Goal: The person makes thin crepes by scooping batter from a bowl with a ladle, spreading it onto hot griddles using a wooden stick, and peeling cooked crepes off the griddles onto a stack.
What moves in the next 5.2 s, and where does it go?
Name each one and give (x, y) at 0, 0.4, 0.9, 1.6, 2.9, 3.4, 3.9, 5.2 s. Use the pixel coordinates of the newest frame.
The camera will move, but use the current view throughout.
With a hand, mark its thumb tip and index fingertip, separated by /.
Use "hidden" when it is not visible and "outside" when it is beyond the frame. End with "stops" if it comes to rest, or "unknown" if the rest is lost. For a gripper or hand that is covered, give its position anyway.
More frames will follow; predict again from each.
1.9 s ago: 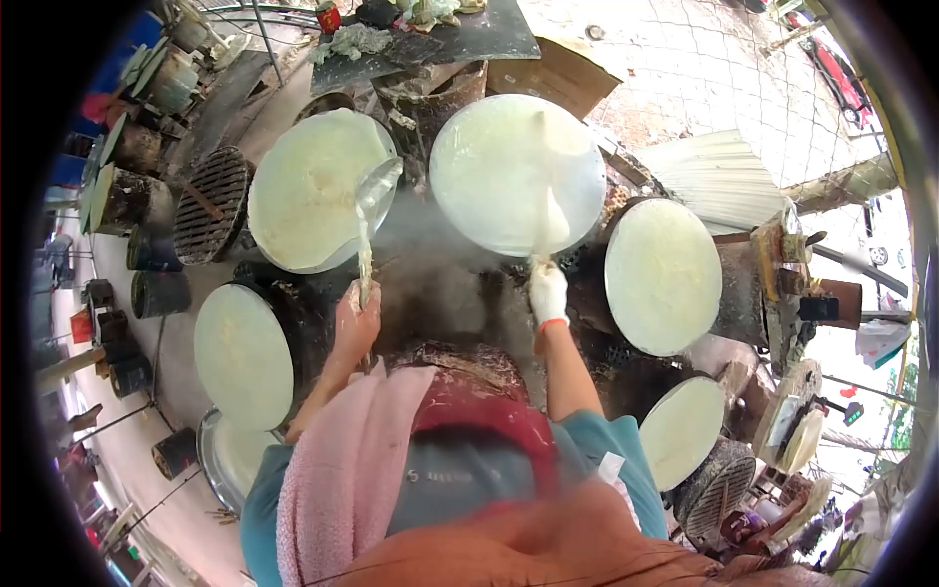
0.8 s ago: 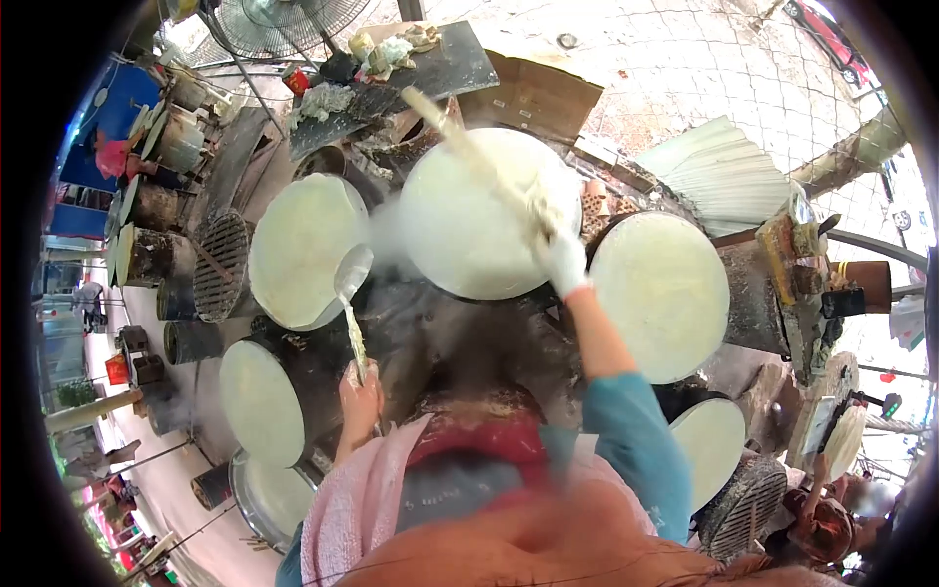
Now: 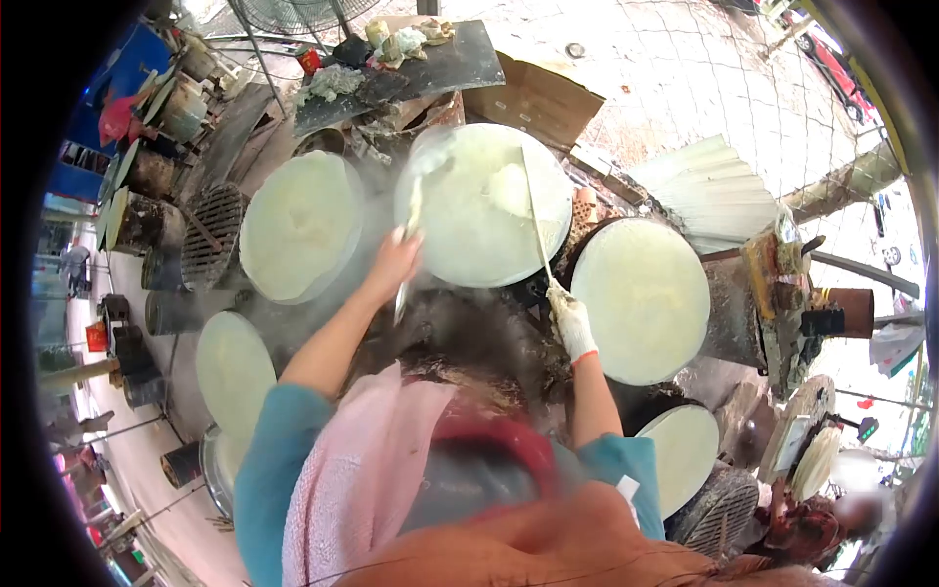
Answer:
metal ladle: (415, 205) (470, 200) (437, 242) (223, 276) (379, 312) (623, 501) (658, 530) (646, 478)
long wooden stick: (538, 235) (512, 281) (470, 263) (362, 201) (745, 495) outside outside outside
thin round crepe: (299, 226) (299, 226) (299, 226) (299, 226) (629, 472) (597, 577) (601, 586) (737, 575)
left hand: (422, 234)/(423, 240) (471, 218)/(468, 223) (445, 240)/(452, 246) (223, 299)/(236, 303) (349, 326)/(370, 344) (601, 502)/(606, 515) (645, 531)/(639, 540) (632, 482)/(630, 491)
right hand: (551, 291)/(545, 292) (504, 331)/(506, 326) (491, 311)/(487, 310) (369, 252)/(379, 244) (666, 530)/(689, 521) outside outside outside

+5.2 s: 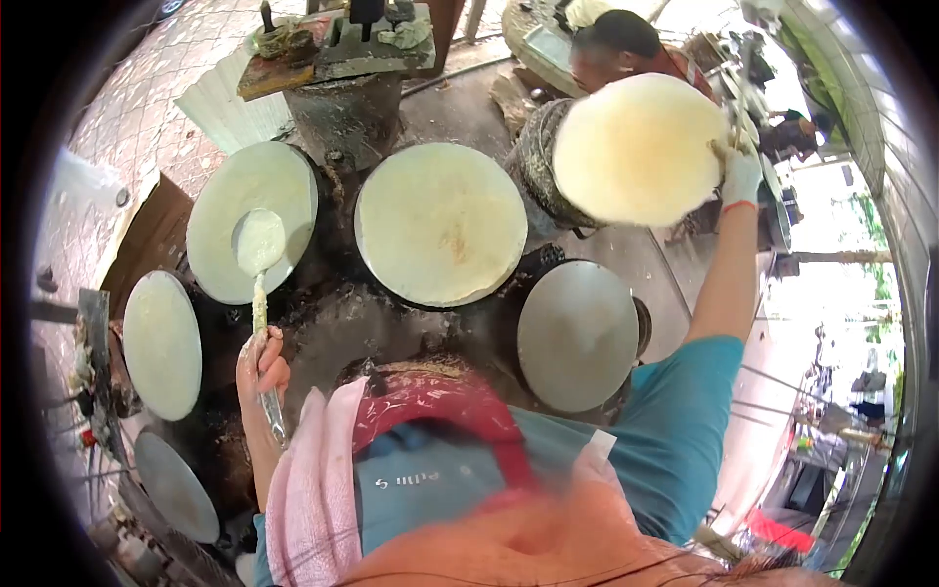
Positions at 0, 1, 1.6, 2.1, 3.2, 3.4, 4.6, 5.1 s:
metal ladle: (260, 311) (224, 377) (201, 385) (280, 402) outside outside outside outside
long wooden stick: (738, 125) (337, 257) (341, 169) (714, 136) (334, 480) (371, 573) outside (311, 570)
thin round crepe: (640, 150) (582, 154) (582, 154) (582, 154) hidden hidden hidden hidden
thin round crepe: (442, 223) (442, 223) (425, 207) (597, 110) hidden hidden hidden hidden
left hand: (255, 331)/(272, 332) (225, 401)/(240, 393) (206, 402)/(219, 401) (282, 426)/(295, 418) outside outside outside outside
right hand: (710, 145)/(718, 141) (387, 300)/(406, 249) (413, 196)/(408, 176) (675, 140)/(683, 137) (412, 493)/(394, 479) (430, 560)/(407, 556) (459, 585)/(441, 585) (360, 557)/(348, 550)

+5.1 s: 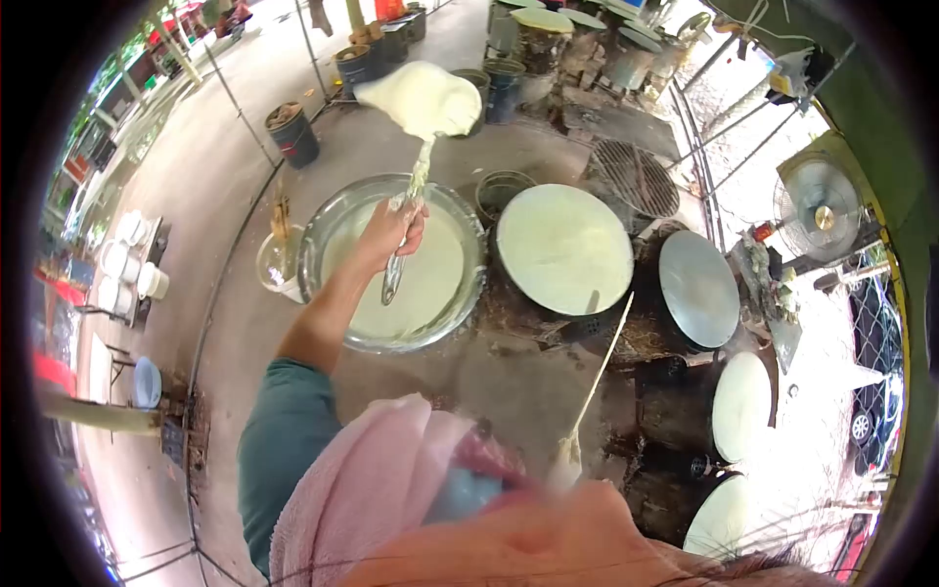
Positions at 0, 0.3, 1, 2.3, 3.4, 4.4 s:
metal ladle: (418, 173) (613, 274) (745, 293) (658, 242) (678, 264) (677, 264)
long wooden stick: (602, 374) (669, 365) (743, 323) (742, 306) (725, 292) (724, 285)
left hand: (420, 200)/(428, 217) (601, 269)/(609, 284) (747, 300)/(742, 305) (659, 274)/(656, 268) (681, 282)/(679, 288) (670, 276)/(664, 272)
right hand: (565, 440)/(574, 431) (639, 424)/(645, 416) (726, 359)/(736, 356) (740, 336)/(735, 336) (743, 315)/(736, 314) (746, 315)/(738, 315)

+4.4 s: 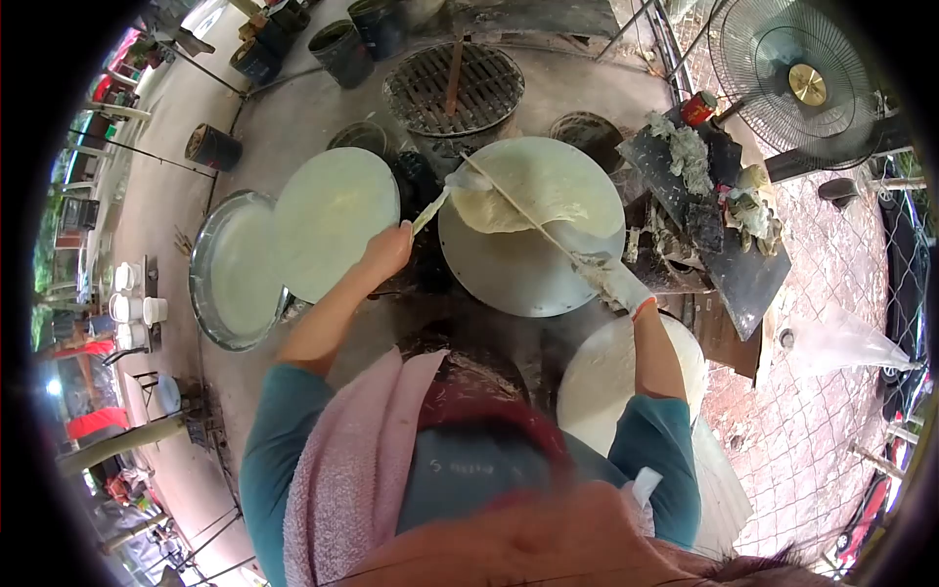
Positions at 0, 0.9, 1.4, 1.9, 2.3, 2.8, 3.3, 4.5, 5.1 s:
metal ladle: (430, 213) (355, 228) (338, 254) (373, 288) (386, 275) (443, 274) (546, 227) (464, 574) outside
long wooden stick: (536, 223) (478, 237) (522, 258) (566, 262) (583, 214) (561, 334) (563, 321) (471, 564) outside
left hand: (410, 238)/(402, 235) (344, 281)/(346, 273) (339, 292)/(340, 301) (377, 320)/(379, 327) (389, 317)/(389, 322) (442, 301)/(437, 311) (541, 243)/(530, 248) (448, 563)/(437, 562) outside
right hand: (585, 272)/(580, 269) (448, 281)/(454, 284) (499, 326)/(506, 333) (557, 330)/(562, 332) (595, 283)/(623, 283) (559, 362)/(550, 360) (534, 371)/(526, 365) (431, 554)/(441, 552) outside

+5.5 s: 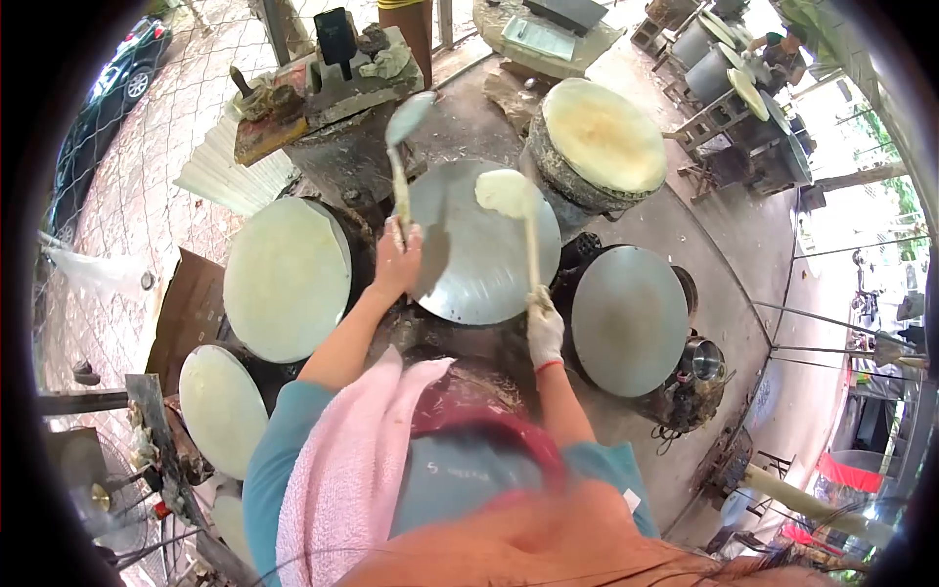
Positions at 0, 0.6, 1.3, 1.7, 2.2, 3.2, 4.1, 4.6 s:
metal ladle: (401, 183) (346, 259) (364, 294) (365, 315) (368, 269) (349, 317) (389, 367) (410, 357)
long wooden stick: (531, 242) (485, 235) (491, 224) (483, 226) (486, 254) (412, 292) (476, 301) (524, 253)
left hand: (417, 231)/(410, 225) (354, 294)/(356, 302) (385, 321)/(383, 331) (385, 339)/(387, 350) (383, 297)/(372, 304) (365, 363)/(362, 360) (416, 398)/(414, 399) (436, 387)/(435, 389)
right hand: (528, 296)/(526, 290) (511, 284)/(506, 286) (536, 258)/(530, 257) (539, 248)/(531, 249) (552, 260)/(542, 257) (423, 323)/(421, 333) (524, 339)/(527, 338) (549, 302)/(561, 284)

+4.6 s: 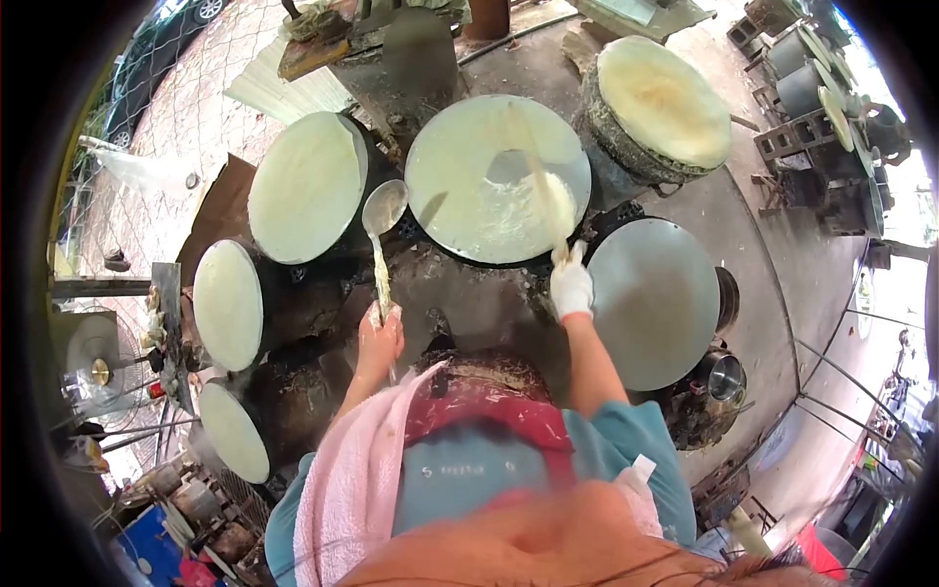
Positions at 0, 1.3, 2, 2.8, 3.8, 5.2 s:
metal ladle: (380, 271) (424, 205) (448, 216) (247, 295) (204, 388) (311, 438)
long wooden stick: (544, 198) (552, 222) (514, 251) (463, 237) (214, 130) (594, 94)
thin round crepe: (305, 188) (305, 188) (305, 188) (305, 188) (264, 201) (663, 99)
left hand: (398, 309)/(398, 311) (437, 232)/(433, 244) (464, 228)/(464, 229) (249, 309)/(256, 311) (211, 404)/(211, 391) (316, 465)/(324, 450)
right hand: (559, 257)/(580, 242) (567, 268)/(557, 276) (505, 292)/(497, 306) (486, 292)/(486, 284) (251, 164)/(251, 145) (637, 114)/(637, 103)

